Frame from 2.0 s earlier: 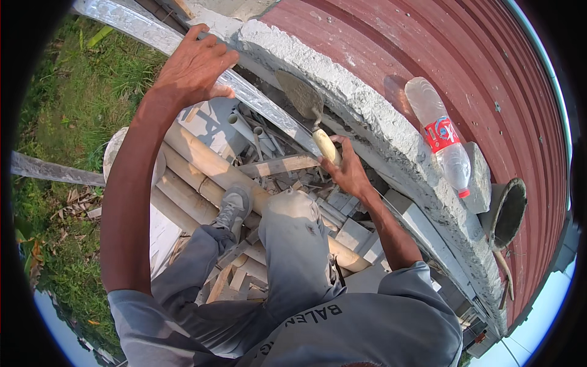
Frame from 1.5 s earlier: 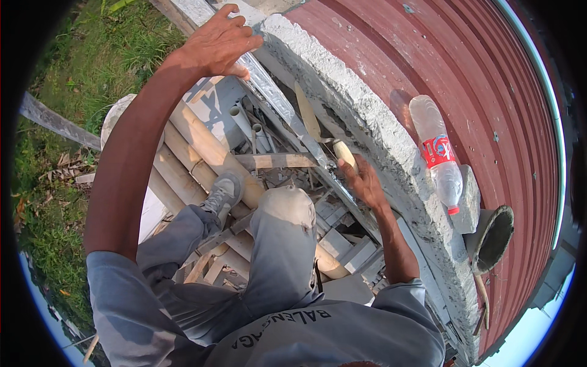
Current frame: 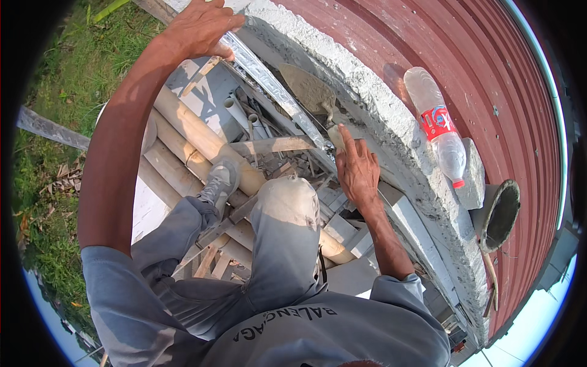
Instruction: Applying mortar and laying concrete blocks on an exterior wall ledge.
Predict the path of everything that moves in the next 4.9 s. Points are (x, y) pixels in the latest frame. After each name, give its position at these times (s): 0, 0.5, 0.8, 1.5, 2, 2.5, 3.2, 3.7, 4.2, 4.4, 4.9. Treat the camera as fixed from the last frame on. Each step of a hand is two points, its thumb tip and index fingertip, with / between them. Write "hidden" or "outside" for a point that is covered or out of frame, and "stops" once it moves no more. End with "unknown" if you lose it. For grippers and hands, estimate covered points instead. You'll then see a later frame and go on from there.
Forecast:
steel trowel with pale wooden handle: (319, 106) (297, 95) (304, 91) (313, 108) (341, 110) (344, 133) (331, 218) (331, 157) (330, 158) (327, 160) (328, 188)
left hand: (222, 54)/(232, 20) (223, 54)/(235, 21) (222, 54)/(231, 22) (216, 53)/(228, 25) (219, 50)/(226, 18) (223, 49)/(231, 19) (220, 57)/(223, 25) (218, 54)/(222, 24) (217, 54)/(220, 23) (217, 54)/(218, 23) (221, 55)/(223, 24)
right hand: (342, 156)/(346, 128) (309, 135)/(303, 111) (315, 132)/(312, 110) (327, 131)/(322, 117) (344, 167)/(351, 142) (348, 170)/(352, 149) (330, 237)/(341, 223) (338, 179)/(343, 161) (338, 182)/(343, 163) (335, 187)/(340, 169) (322, 222)/(336, 207)

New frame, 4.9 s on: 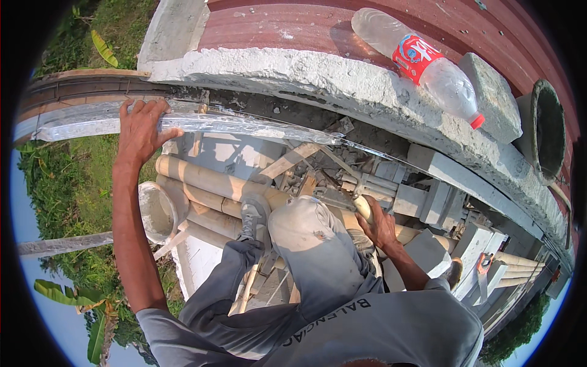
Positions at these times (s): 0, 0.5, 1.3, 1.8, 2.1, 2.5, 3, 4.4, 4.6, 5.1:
steel trowel with pale wooden handle: (352, 181) (282, 108) (290, 116) (329, 132) (321, 187) (241, 162) (288, 159) (348, 190) (332, 175) (283, 163)
left hand: (178, 133)/(163, 109) (180, 134)/(167, 111) (174, 135)/(164, 110) (180, 130)/(169, 105) (176, 133)/(164, 105) (183, 129)/(172, 103) (187, 126)/(176, 102) (193, 136)/(182, 116) stops
right hand: (360, 217)/(368, 197) (323, 136)/(302, 120) (334, 155)/(311, 139) (357, 174)/(364, 152) (354, 210)/(356, 192) (265, 176)/(265, 157) (317, 179)/(317, 158) (376, 252)/(380, 227) (339, 233)/(349, 224) (258, 172)/(262, 180)

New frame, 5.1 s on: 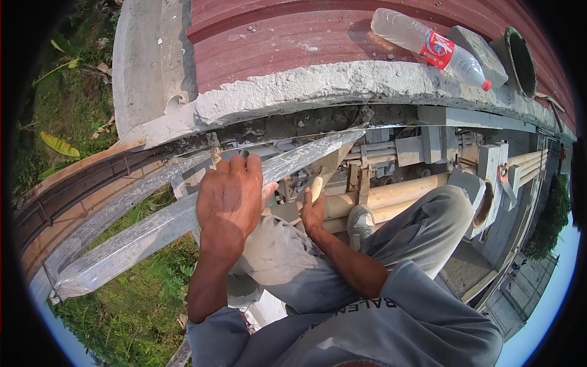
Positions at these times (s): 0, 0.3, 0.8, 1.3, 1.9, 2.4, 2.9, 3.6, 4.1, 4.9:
steel trowel with pale wooden handle: (325, 170) (300, 146) (284, 146) (294, 144) (338, 132) (328, 129) (283, 146) (270, 155) (294, 184) (390, 217)
left hand: (270, 188)/(247, 172) (263, 194)/(239, 174) (262, 191)/(238, 170) (258, 193)/(236, 172) (258, 192)/(236, 177) (258, 193)/(236, 177) (257, 192)/(233, 179) (257, 195)/(233, 180) (261, 190)/(238, 173) (172, 178)/(155, 176)
right hand: (308, 189)/(311, 194) (299, 174)/(294, 182) (283, 173)/(283, 182) (286, 173)/(285, 182) (324, 146)/(313, 153) (318, 146)/(308, 153) (282, 169)/(280, 179) (274, 184)/(281, 186) (313, 207)/(322, 199) (442, 212)/(439, 190)

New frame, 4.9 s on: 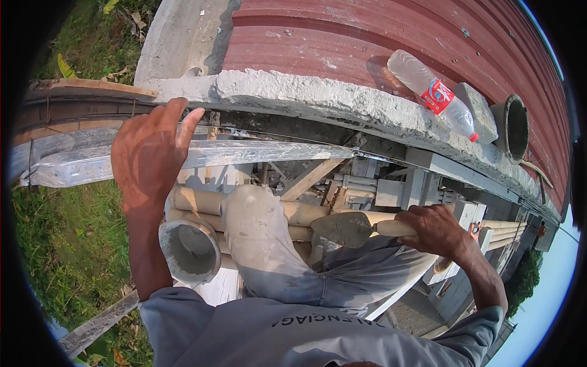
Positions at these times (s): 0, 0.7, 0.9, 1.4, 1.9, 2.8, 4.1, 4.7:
steel trowel with pale wooden handle: (360, 228) (274, 131) (267, 128) (282, 125) (299, 129) (294, 123) hidden hidden
left hand: (192, 116)/(178, 108) (198, 114)/(185, 112) (200, 113)/(185, 115) (202, 114)/(184, 117) (201, 112)/(185, 112) (196, 114)/(181, 111) (181, 110)/(166, 106) (202, 96)/(182, 92)
right hand: (409, 236)/(410, 216) (307, 132)/(290, 116) (307, 126)/(282, 120) (321, 129)/(294, 120) (334, 131)/(313, 124) (329, 129)/(301, 129) (385, 285)/(392, 284) (339, 261)/(353, 261)

